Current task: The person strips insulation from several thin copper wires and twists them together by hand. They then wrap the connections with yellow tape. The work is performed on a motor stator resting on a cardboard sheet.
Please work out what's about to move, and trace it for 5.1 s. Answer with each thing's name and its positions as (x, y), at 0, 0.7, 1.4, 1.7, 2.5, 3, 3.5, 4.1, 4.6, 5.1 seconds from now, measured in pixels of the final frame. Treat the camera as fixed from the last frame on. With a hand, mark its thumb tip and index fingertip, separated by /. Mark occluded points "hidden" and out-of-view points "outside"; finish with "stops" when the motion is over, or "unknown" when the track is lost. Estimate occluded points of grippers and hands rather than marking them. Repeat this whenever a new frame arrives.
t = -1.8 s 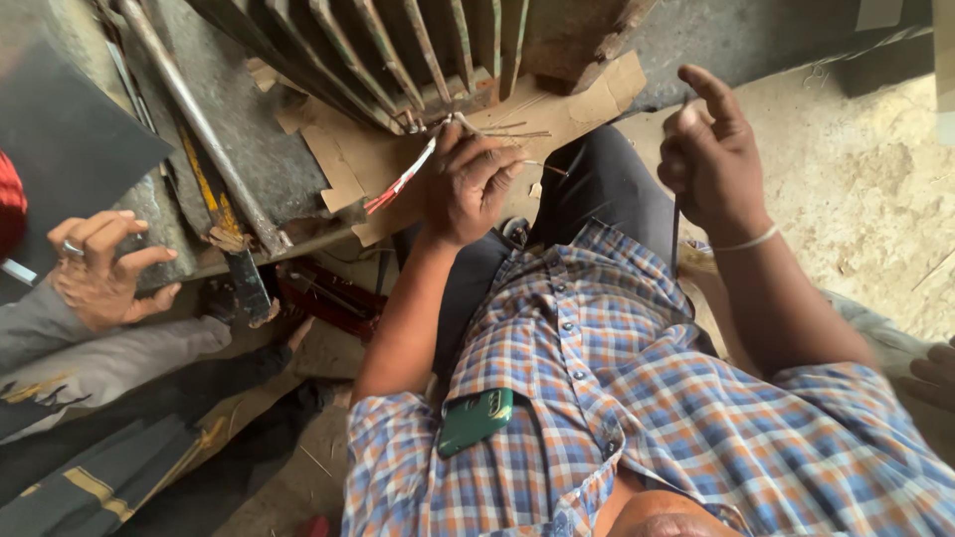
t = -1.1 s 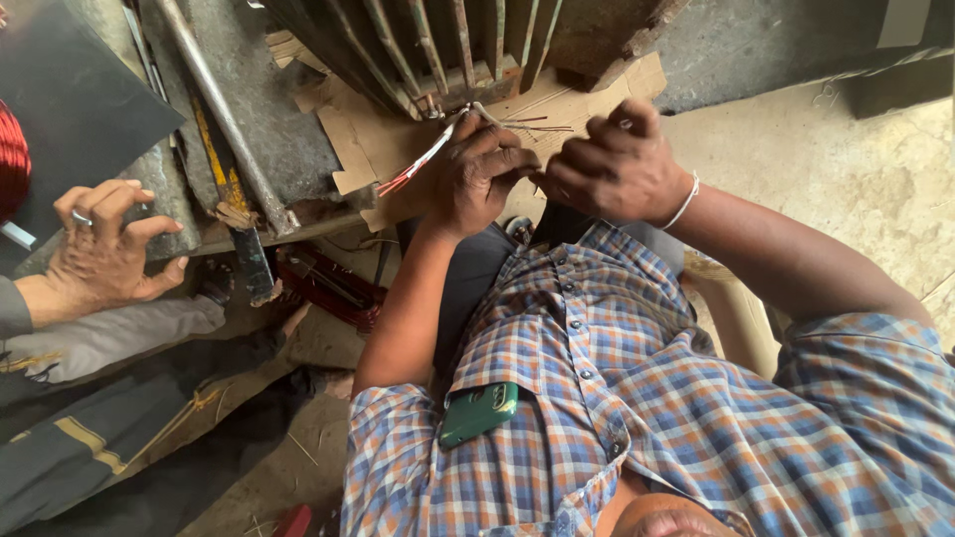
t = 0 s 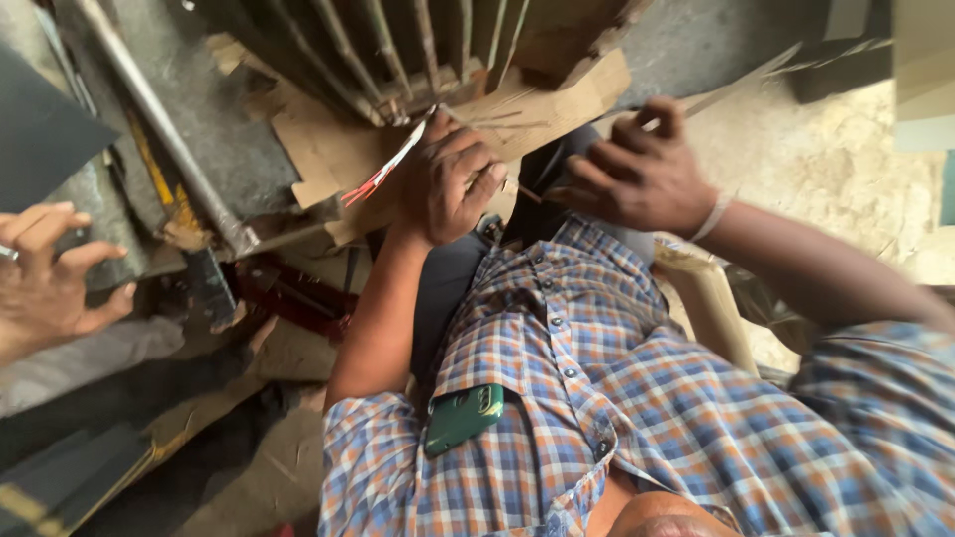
flat dark steel scraping blade: (649, 131) (609, 138) (658, 180) (585, 210) (644, 222) (565, 237) (612, 250) (641, 267) (584, 247) (659, 211)
white-sleeved single copper lead wire: (495, 164) (495, 162) (501, 166) (491, 152) (481, 133) (491, 131) (498, 138) (506, 147) (491, 142) (502, 161)
left hand: (502, 165)/(491, 170) (510, 167)/(495, 171) (510, 175)/(508, 163) (509, 166)/(506, 150) (495, 143)/(500, 136) (513, 146)/(505, 143) (511, 149)/(510, 142) (500, 152)/(510, 142) (501, 164)/(507, 149) (495, 167)/(506, 154)
right hand: (564, 199)/(582, 166) (534, 193)/(549, 174) (590, 176)/(589, 137) (538, 200)/(536, 151) (640, 111)/(648, 80) (539, 175)/(522, 138) (591, 189)/(560, 140) (618, 169)/(588, 146) (550, 161)/(525, 153) (640, 155)/(618, 136)

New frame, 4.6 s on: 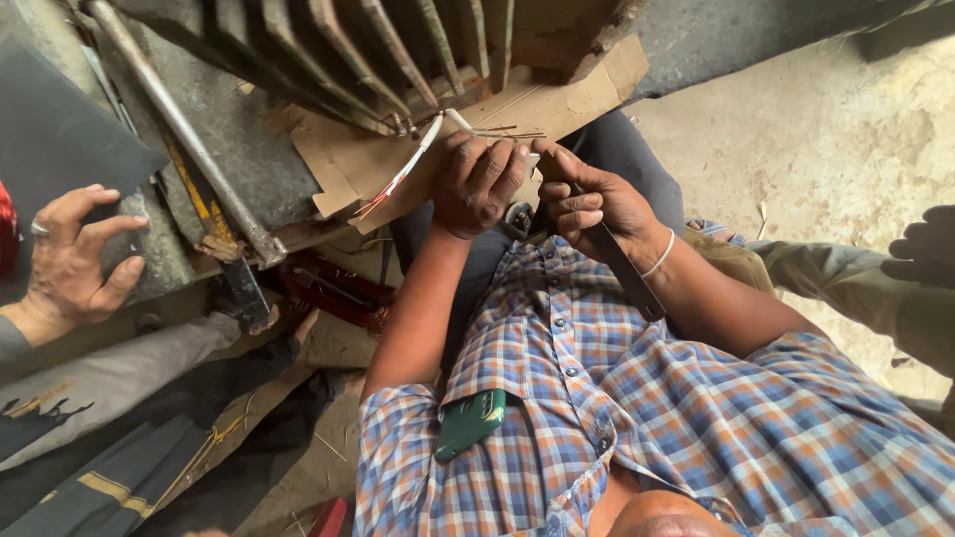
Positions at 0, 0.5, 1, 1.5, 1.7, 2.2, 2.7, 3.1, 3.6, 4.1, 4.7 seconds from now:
flat dark steel scraping blade: (604, 243) (682, 204) (616, 124) (658, 114) (677, 110) (676, 109) (676, 108) (676, 108) (648, 160) (623, 207) (615, 226)
white-sleeved single copper lead wire: (504, 140) (517, 158) (509, 149) (507, 148) (513, 155) (508, 154) (502, 148) (513, 160) (512, 158) (517, 155) (499, 141)
left hand: (516, 162)/(521, 147) (510, 165)/(519, 152) (515, 164)/(512, 154) (510, 163)/(513, 158) (510, 164)/(513, 157) (511, 167)/(511, 160) (516, 169)/(511, 159) (521, 167)/(510, 163) (520, 167)/(514, 160) (527, 167)/(529, 151) (524, 149)/(519, 142)
right hand: (566, 156)/(540, 148) (660, 146)/(636, 127) (571, 167)/(555, 142) (544, 202)/(563, 197) (571, 203)/(608, 171) (539, 194)/(553, 179) (540, 177)/(554, 167) (584, 202)/(594, 190) (551, 196)/(564, 190) (570, 205)/(565, 149) (613, 149)/(607, 127)

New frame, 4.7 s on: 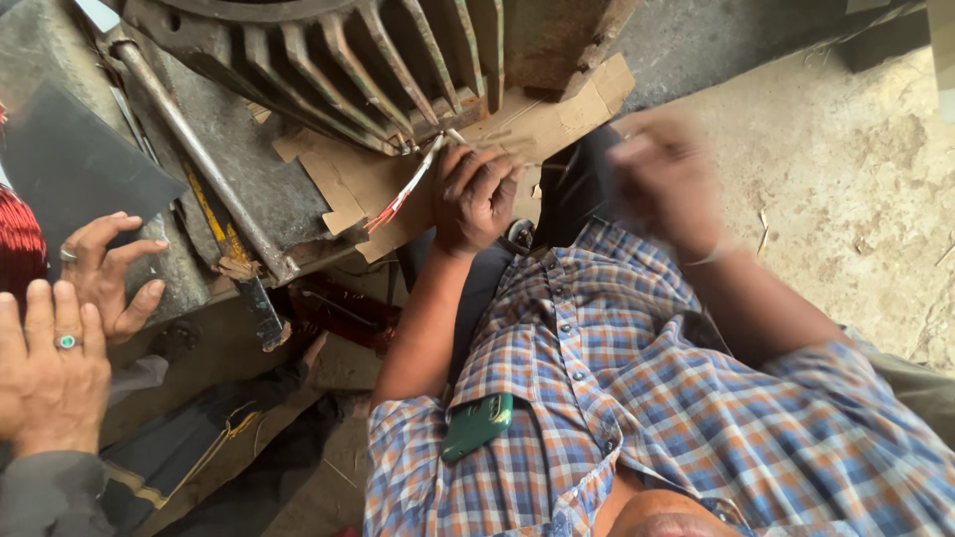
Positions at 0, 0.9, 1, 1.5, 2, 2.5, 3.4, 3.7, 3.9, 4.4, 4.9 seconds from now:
flat dark steel scraping blade: (613, 233) (607, 256) (640, 237) (647, 222) (589, 246) (661, 221) (719, 163) (739, 143) (729, 151) (724, 133) (684, 160)
white-sleeved single copper lead wire: (498, 158) (508, 163) (511, 167) (512, 162) (501, 154) (511, 171) (502, 178) stops
left hand: (522, 164)/(517, 157) (523, 176)/(526, 162) (521, 176)/(527, 167) (533, 171)/(525, 164) (520, 170)/(520, 163) (515, 180)/(522, 171) (519, 172)/(509, 177) (574, 259)/(576, 246) (574, 279)/(585, 270) (558, 283)/(579, 265) (572, 279)/(591, 253)
right hand: (607, 160)/(599, 140) (586, 166)/(571, 156) (623, 147)/(611, 144) (600, 193)/(584, 178) (554, 179)/(534, 161) (624, 169)/(611, 158) (565, 235)/(567, 212) (647, 160)/(677, 151) (655, 136)/(684, 133) (673, 118)/(697, 111) (662, 126)/(687, 105)

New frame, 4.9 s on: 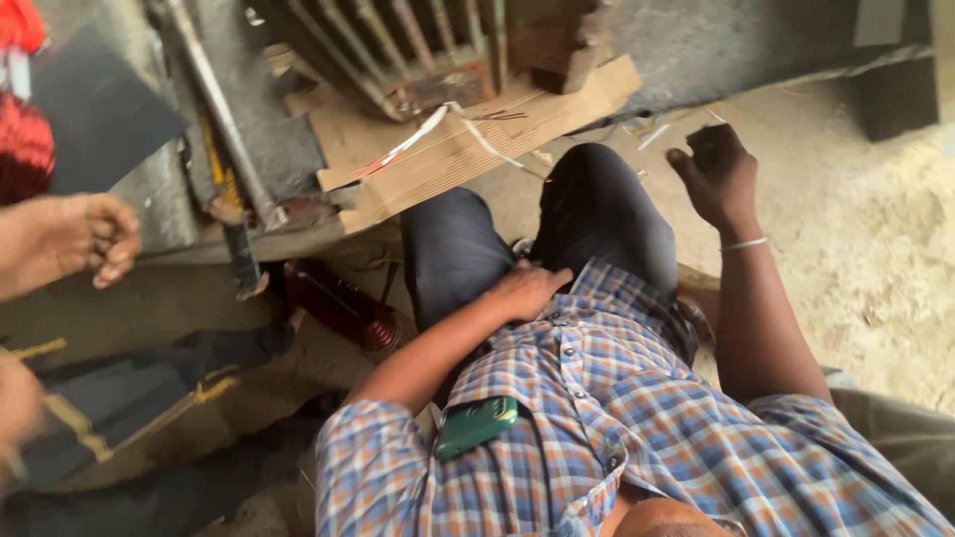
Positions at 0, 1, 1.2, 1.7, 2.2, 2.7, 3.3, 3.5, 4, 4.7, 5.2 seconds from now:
flat dark steel scraping blade: (683, 174) (577, 217) (565, 212) (630, 225) hidden hidden (657, 177) (614, 237) (572, 253) (633, 279) (583, 265)
white-sleeved single copper lead wire: (495, 152) (493, 126) (495, 123) (498, 144) (498, 150) (504, 162) (506, 157) (513, 153) (502, 146) (503, 162) (492, 160)
left hand: (562, 289)/(584, 266) (495, 144)/(506, 122) (507, 134)/(505, 124) (512, 150)/(508, 145) (513, 157)/(510, 154) (511, 171)/(512, 162) (516, 173)/(521, 160) (529, 163)/(527, 153) (523, 162)/(528, 150) (516, 174)/(523, 163) (515, 181)/(522, 169)
right hand: (667, 143)/(694, 127) (531, 186)/(530, 129) (519, 174)/(516, 126) (604, 168)/(606, 135) (533, 190)/(550, 154) (551, 221)/(573, 174) (572, 227)/(588, 195) (578, 223)/(574, 182) (553, 184)/(539, 159) (603, 192)/(579, 175) (554, 179)/(534, 169)

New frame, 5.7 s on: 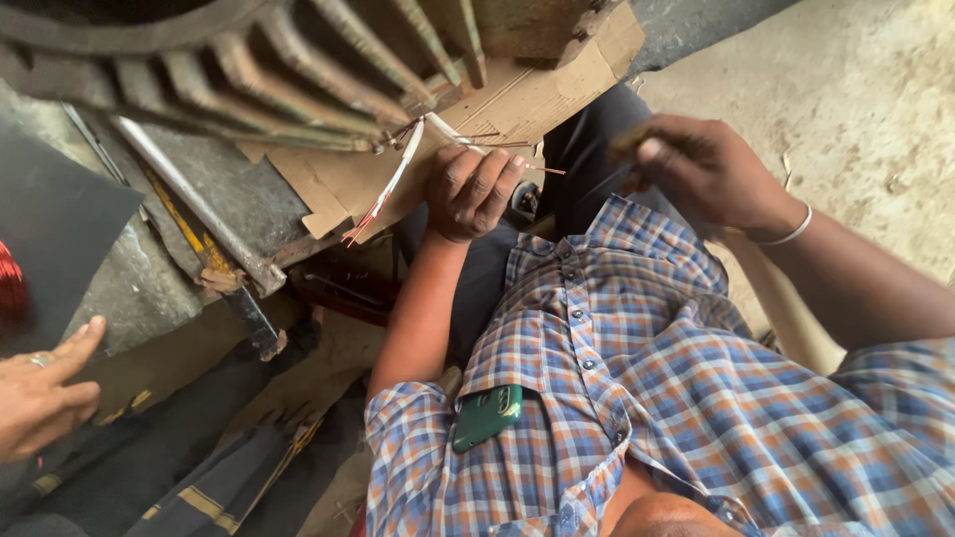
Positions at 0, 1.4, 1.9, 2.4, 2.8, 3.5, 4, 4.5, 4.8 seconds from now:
flat dark steel scraping blade: (686, 201) (631, 161) (570, 180) (562, 175) (653, 212) (617, 204) (627, 157) (603, 152) (601, 186)
white-sleeved single copper lead wire: (498, 157) (483, 149) (482, 133) (481, 142) (485, 173) (486, 174) (495, 175) (493, 170) (498, 159)
left hand: (513, 166)/(520, 157) (496, 151)/(499, 132) (473, 134)/(481, 132) (473, 157)/(486, 143) (495, 163)/(492, 161) (500, 166)/(494, 159) (498, 179)/(501, 182) (493, 178)/(500, 179) (496, 167)/(510, 163)
right hand: (639, 153)/(615, 148) (587, 160)/(583, 103) (520, 187)/(507, 121) (515, 202)/(495, 172) (585, 231)/(583, 205) (562, 229)/(560, 213) (552, 179)/(553, 157) (536, 211)/(570, 195) (547, 200)/(562, 172)

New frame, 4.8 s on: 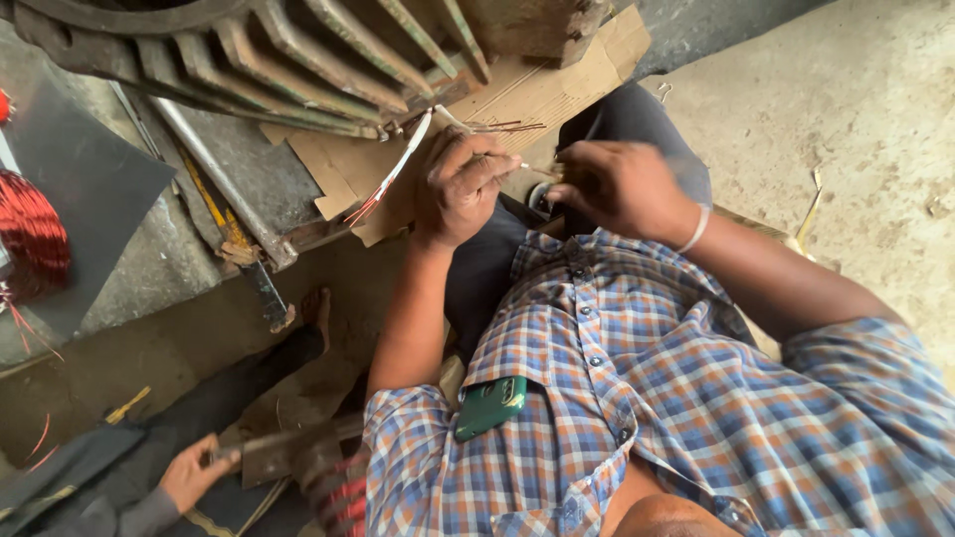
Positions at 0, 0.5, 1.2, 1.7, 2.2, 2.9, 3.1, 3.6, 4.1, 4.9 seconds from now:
flat dark steel scraping blade: (604, 186) (594, 235) (570, 190) (557, 172) (759, 140) (625, 214) (632, 215) (621, 207) (612, 205) (574, 246)
white-sleeved single copper lead wire: (497, 152) (494, 137) (471, 140) (477, 157) (474, 173) stops
white-sleeved wire bunch with red tips: (392, 173) (392, 173) (392, 173) (392, 173) (392, 173) (392, 173) (402, 157) (455, 136) (453, 132) (454, 110)
left hand: (502, 162)/(514, 158) (511, 146)/(523, 142) (484, 144)/(488, 138) (485, 150)/(494, 148) (495, 184)/(451, 150) (425, 187)/(391, 170) (421, 142)/(405, 128) (474, 118)/(460, 94) (481, 138)/(472, 125) (589, 245)/(594, 231)
right hand: (551, 197)/(567, 170) (554, 155)/(533, 146) (523, 198)/(513, 141) (511, 197)/(490, 174) (688, 161)/(692, 128) (562, 254)/(545, 240) (563, 251)/(542, 236) (564, 254)/(545, 243) (561, 270)/(557, 262) (572, 169)/(556, 142)

